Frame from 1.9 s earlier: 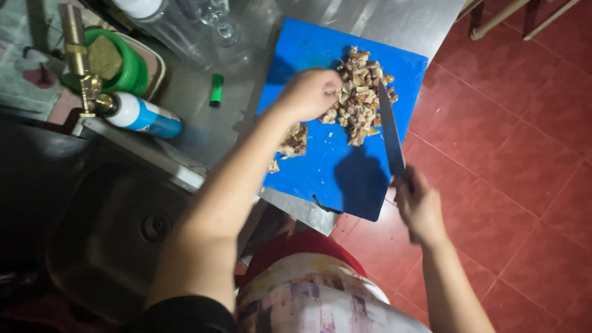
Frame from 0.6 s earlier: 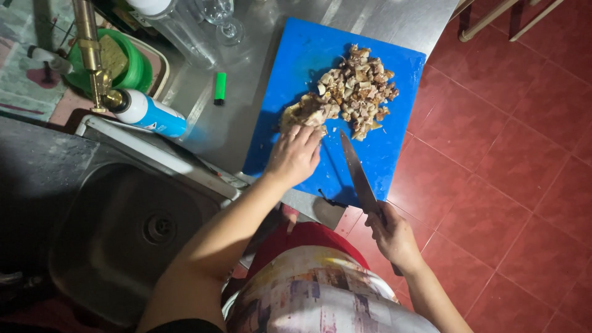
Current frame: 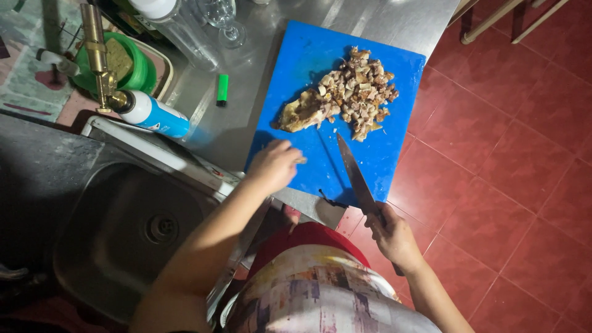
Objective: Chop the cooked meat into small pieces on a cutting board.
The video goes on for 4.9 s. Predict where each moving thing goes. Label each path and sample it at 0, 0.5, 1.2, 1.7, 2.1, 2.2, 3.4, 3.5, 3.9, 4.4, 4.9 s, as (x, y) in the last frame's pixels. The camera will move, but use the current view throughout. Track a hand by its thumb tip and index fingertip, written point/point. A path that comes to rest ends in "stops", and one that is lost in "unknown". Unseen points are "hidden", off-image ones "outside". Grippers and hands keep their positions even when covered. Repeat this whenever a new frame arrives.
large kitchen knife: (367, 202) (360, 197) (380, 199) (373, 199) (371, 195) (363, 187) (350, 186) (353, 187) (359, 196) (350, 187) (365, 196)
large chunk of cooked meat: (302, 113) (310, 109) (334, 138) (334, 140) stops
small bony piece of meat: (300, 160) (289, 158) (274, 155) stops
left hand: (292, 163)/(296, 163) (307, 139)/(303, 108) (323, 148)/(328, 139) (326, 155)/(330, 146) (324, 155)/(330, 149) (324, 155)/(330, 149) (322, 147)/(322, 142) (323, 147)/(323, 142) (326, 148)/(326, 145) (327, 152)/(326, 148) (333, 163)/(330, 150)
right hand: (368, 220)/(369, 208) (364, 210)/(361, 204) (383, 217)/(381, 211) (379, 214)/(381, 205) (375, 202)/(371, 187) (365, 195)/(361, 183) (354, 192)/(346, 190) (358, 193)/(350, 186) (364, 210)/(362, 195) (352, 197)/(350, 176) (370, 209)/(368, 192)

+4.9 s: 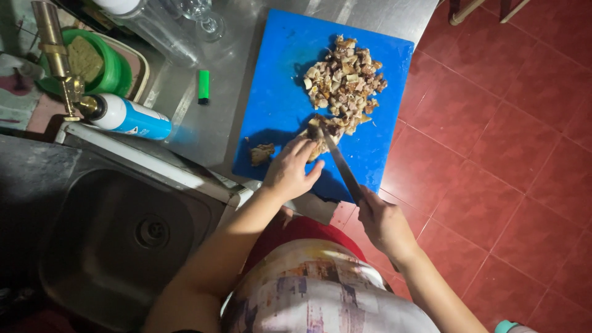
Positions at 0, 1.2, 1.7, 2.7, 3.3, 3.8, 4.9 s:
large kitchen knife: (356, 192) (358, 202) (358, 205) (375, 193) (365, 176) (360, 166) (354, 170)
large chunk of cooked meat: (319, 139) (321, 149) (315, 157) (330, 152) stops
small white bone piece: hidden (324, 146) (303, 142) (254, 131) stops
left hand: (322, 160)/(318, 147) (327, 156)/(341, 135) (305, 146)/(313, 131) (329, 165)/(332, 144) (335, 161)/(334, 148) (336, 163)/(331, 147) (332, 162)/(329, 148)
right hand: (361, 206)/(358, 188) (364, 212)/(360, 199) (364, 219)/(362, 204) (375, 201)/(378, 191) (370, 187)/(372, 183) (360, 175)/(365, 176) (357, 188)/(358, 184)

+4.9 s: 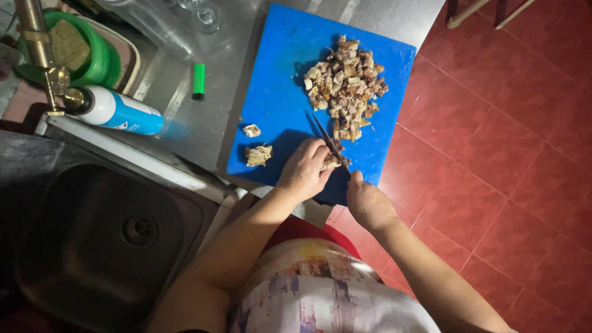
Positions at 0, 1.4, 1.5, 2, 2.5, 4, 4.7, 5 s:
large kitchen knife: (351, 174) (335, 163) (343, 175) (349, 183) (353, 196) (348, 172) (330, 173) (338, 182)
large chunk of cooked meat: (330, 158) (323, 159) (326, 159) (325, 159) (319, 161) (324, 156) (314, 161) (315, 161)
left hand: (330, 166)/(328, 152) (323, 169)/(321, 151) (324, 167)/(322, 151) (326, 168)/(321, 151) (321, 173)/(313, 155) (330, 166)/(317, 142) (313, 169)/(308, 150) (313, 165)/(308, 148)
right hand: (352, 191)/(353, 187) (338, 180)/(340, 172) (346, 191)/(348, 182) (351, 197)/(355, 189) (362, 211)/(365, 207) (347, 184)/(355, 184) (332, 192)/(337, 182) (343, 199)/(347, 186)

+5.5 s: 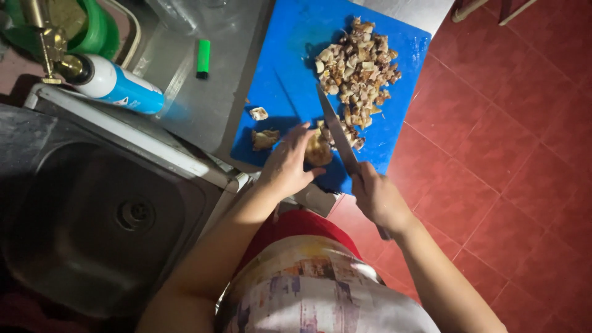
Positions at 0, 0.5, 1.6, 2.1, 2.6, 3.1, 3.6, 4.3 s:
large kitchen knife: (351, 163) (342, 181) (336, 157) (344, 171) (348, 174) (344, 168) (354, 164) (350, 171)
large chunk of cooked meat: (318, 150) (319, 148) (320, 141) (325, 146) (328, 147) (327, 143) (325, 141) (321, 138)
left hand: (323, 173)/(315, 131) (318, 164)/(315, 139) (318, 158)/(316, 133) (323, 161)/(322, 137) (322, 153)/(323, 137) (320, 146)/(322, 131) (332, 164)/(323, 129) (322, 152)/(317, 131)
right hand: (356, 181)/(360, 177) (349, 201)/(351, 192) (338, 177)/(344, 164) (342, 179)/(348, 173) (351, 191)/(353, 182) (344, 184)/(345, 181) (354, 174)/(361, 173) (359, 186)/(358, 174)

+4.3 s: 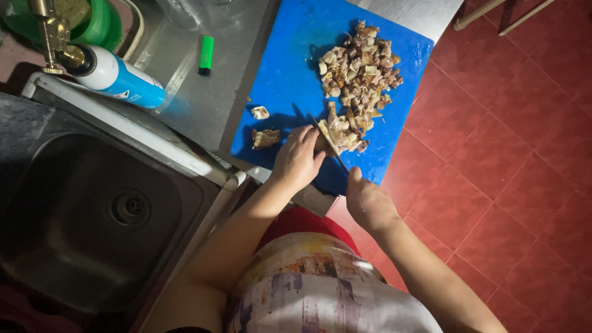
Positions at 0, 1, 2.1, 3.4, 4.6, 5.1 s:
large kitchen knife: (349, 174) (345, 172) (348, 183) (351, 185) (359, 168) (378, 185)
large chunk of cooked meat: (322, 140) (326, 142) (330, 139) (323, 143) (333, 134) (343, 136)
left hand: (322, 154)/(318, 133) (325, 153)/(322, 135) (323, 149)/(322, 135) (316, 159)/(316, 142) (318, 150)/(326, 125) (332, 116)/(351, 105)
right hand: (357, 189)/(357, 177) (352, 188)/(351, 182) (349, 204)/(348, 184) (352, 194)/(357, 192) (359, 176)/(365, 177) (376, 199)/(373, 202)

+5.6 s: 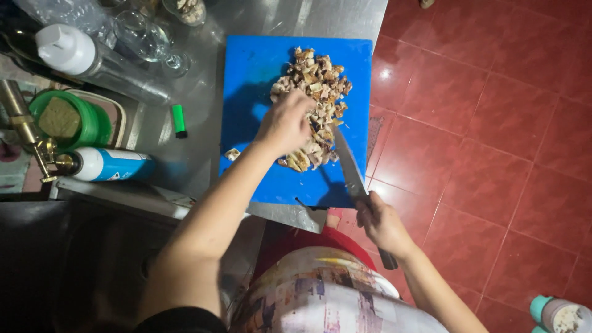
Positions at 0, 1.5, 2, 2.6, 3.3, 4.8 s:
large kitchen knife: (359, 192) (356, 187) (353, 186) (358, 189) (347, 187) (336, 168)
left hand: (304, 121)/(316, 107) (282, 183)/(293, 137) (299, 175)/(296, 133) (313, 175)/(294, 138) (315, 172)/(300, 135) (318, 179)/(288, 132)
right hand: (361, 208)/(361, 208) (359, 197)/(362, 193) (356, 194)/(359, 192) (360, 198)/(362, 193) (354, 200)/(355, 194) (341, 179)/(348, 175)

